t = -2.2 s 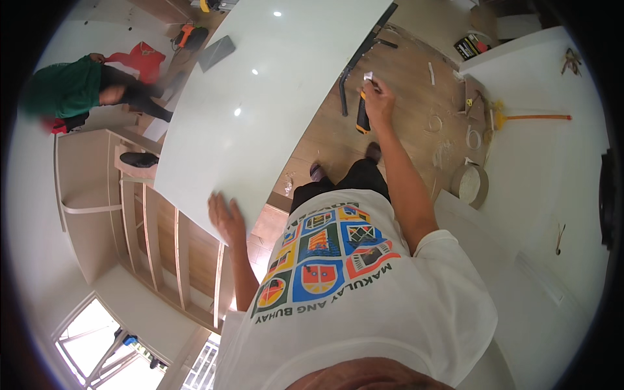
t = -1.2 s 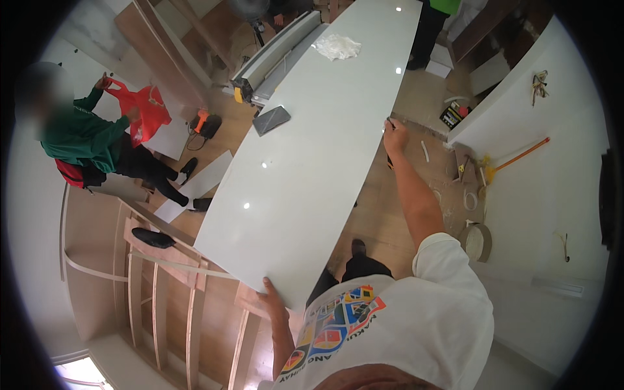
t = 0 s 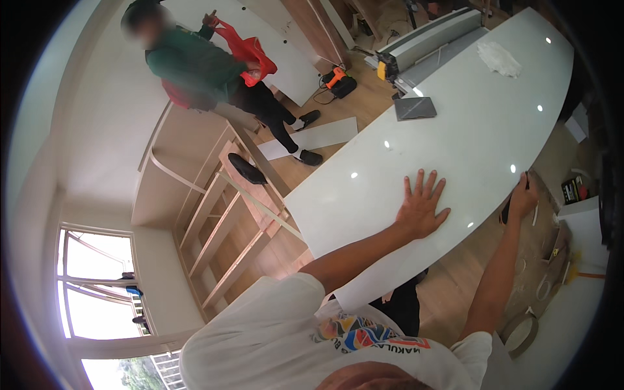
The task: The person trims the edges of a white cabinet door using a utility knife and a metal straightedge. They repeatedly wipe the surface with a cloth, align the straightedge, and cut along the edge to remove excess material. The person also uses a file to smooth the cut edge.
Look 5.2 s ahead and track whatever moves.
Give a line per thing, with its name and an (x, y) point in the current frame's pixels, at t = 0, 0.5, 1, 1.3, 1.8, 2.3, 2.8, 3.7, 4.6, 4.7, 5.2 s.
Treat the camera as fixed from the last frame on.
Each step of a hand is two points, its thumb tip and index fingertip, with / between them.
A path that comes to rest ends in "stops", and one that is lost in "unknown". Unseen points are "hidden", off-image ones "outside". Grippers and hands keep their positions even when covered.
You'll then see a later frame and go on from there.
black and yellow utility knife: (513, 200) (427, 280) (449, 257) (461, 242) (469, 219) (470, 235) (470, 253) hidden (488, 255) (490, 252) (464, 260)
left hand: (447, 212)/(439, 180) (450, 212)/(442, 179) (445, 200)/(438, 165) (440, 192)/(433, 159) (440, 203)/(432, 168) (457, 218)/(449, 181) (456, 230)/(456, 189) (466, 227)/(466, 189) (431, 254)/(432, 213) (430, 256)/(430, 215) (439, 220)/(434, 184)
right hand: (522, 175)/(525, 175) (433, 263)/(435, 263) (514, 176)/(515, 175) (453, 219)/(453, 218) (481, 204)/(481, 203) (474, 241)/(476, 243) (468, 245)/(468, 245) (425, 285)/(428, 281) (515, 242)/(515, 238) (520, 236)/(520, 232) (470, 232)/(472, 232)

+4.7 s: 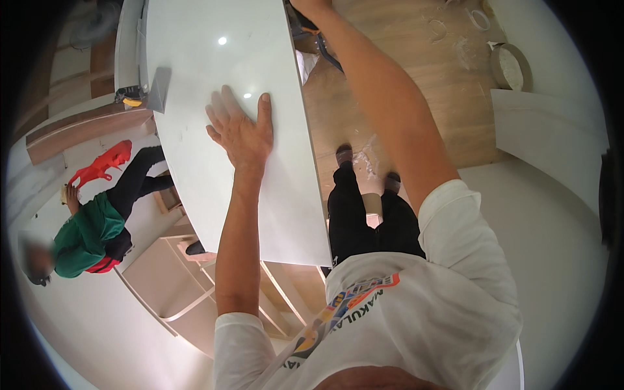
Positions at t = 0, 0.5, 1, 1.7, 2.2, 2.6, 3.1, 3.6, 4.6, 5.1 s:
black and yellow utility knife: (302, 18) (295, 53) (304, 198) hidden hidden hidden (323, 220) (385, 230) (262, 94) (258, 92)
left hand: (266, 97)/(222, 91) (234, 81)/(198, 82) (205, 70)/(179, 78) (202, 68)/(176, 74) (204, 69)/(177, 75) (205, 66)/(178, 72) (200, 63)/(177, 68) (264, 155)/(240, 132) (199, 68)/(178, 71) (201, 69)/(177, 73)
right hand: outside (250, 44)/(254, 41) (285, 213)/(279, 205) (271, 170)/(264, 162) (287, 148)/(284, 139) (226, 40)/(232, 38) (301, 245)/(293, 238) (368, 204)/(369, 199) (245, 64)/(243, 75) (231, 58)/(232, 68)

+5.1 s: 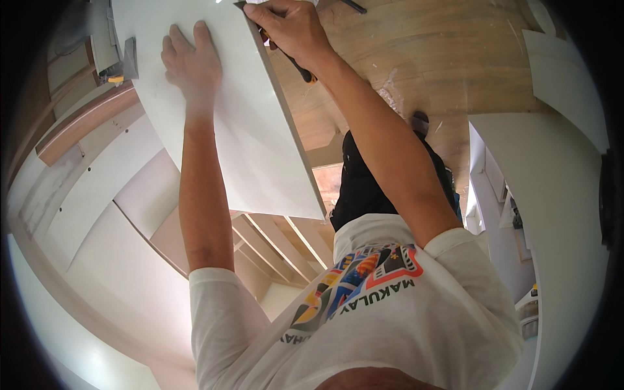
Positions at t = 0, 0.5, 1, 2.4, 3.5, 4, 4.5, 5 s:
black and yellow utility knife: (285, 51) (285, 55) (281, 63) outside outside (355, 152) (307, 26) outside
left hand: (204, 24)/(173, 29) (203, 22)/(172, 26) (200, 20)/(171, 25) (217, 26)/(185, 31) (220, 20)/(188, 24) (198, 9)/(168, 18) (207, 20)/(177, 28) (221, 24)/(185, 34)
right hand: (246, 10)/(247, 19) (249, 8)/(249, 22) (252, 10)/(251, 26) outside outside (314, 171)/(304, 165) (315, 89)/(314, 81) outside

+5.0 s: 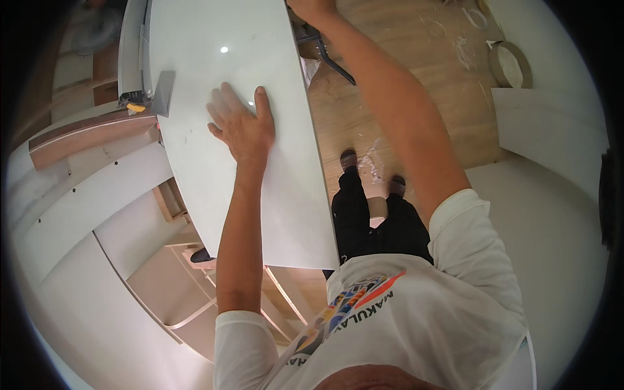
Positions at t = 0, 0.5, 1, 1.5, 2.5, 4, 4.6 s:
black and yellow utility knife: (302, 19) (334, 68) (356, 211) (344, 167) (312, 68) (429, 211) (445, 160)
left hand: (261, 90)/(221, 88) (257, 80)/(220, 77) (245, 70)/(209, 66) (247, 83)/(213, 81) (249, 88)/(216, 86) (326, 188)/(310, 174) (345, 207)/(331, 195)
right hand: outside (289, 55)/(290, 53) (322, 222)/(318, 219) (341, 168)/(343, 164) (283, 55)/(284, 51) (428, 186)/(429, 186) (430, 145)/(433, 142)

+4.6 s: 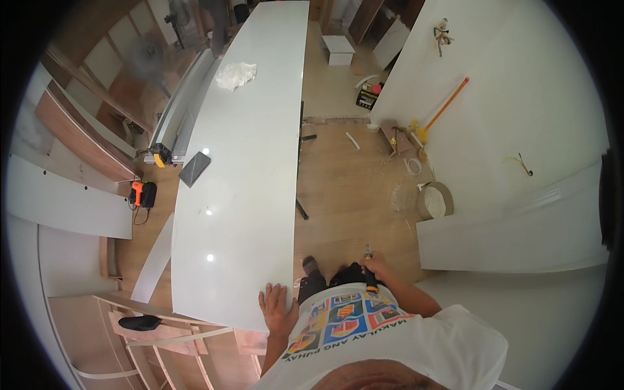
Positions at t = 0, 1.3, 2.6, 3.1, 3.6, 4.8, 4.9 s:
black and yellow utility knife: (370, 273) (397, 184) (347, 69) (299, 47) (244, 73) stops
left hand: (293, 301)/(284, 289) (273, 162)/(260, 147) (297, 83)/(291, 85) (288, 98)/(287, 115) (312, 101)/(306, 108) (405, 197)/(408, 190) (407, 203)/(409, 196)
right hand: (358, 263)/(360, 261) (386, 178)/(386, 180) (335, 68)/(334, 70) (290, 60)/(275, 57) (234, 94)/(223, 97) (370, 266)/(368, 271) (383, 284)/(382, 288)

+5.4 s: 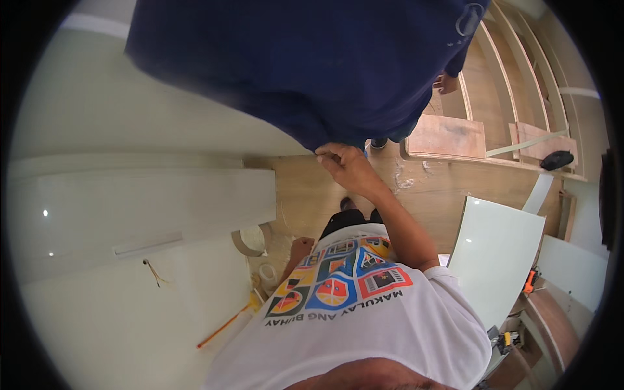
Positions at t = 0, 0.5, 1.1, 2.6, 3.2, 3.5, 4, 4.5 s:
metal file with red and black handle: hidden hidden (247, 97) (336, 20) (487, 261) (425, 341) (335, 349) (310, 359)
left hand: (312, 239)/(311, 244) (289, 185)/(289, 190) (193, 60)/(129, 80) (368, 81)/(368, 38) (453, 306)/(473, 290) (418, 356)/(428, 358) (385, 357)/(389, 361) (382, 373)/(384, 382)
right hand: (322, 160)/(319, 156) (327, 178)/(327, 174) (264, 90)/(266, 85) (353, 60)/(371, 52) (441, 265)/(453, 252) (428, 315)/(433, 313) (336, 360)/(339, 356) (310, 367)/(310, 366)

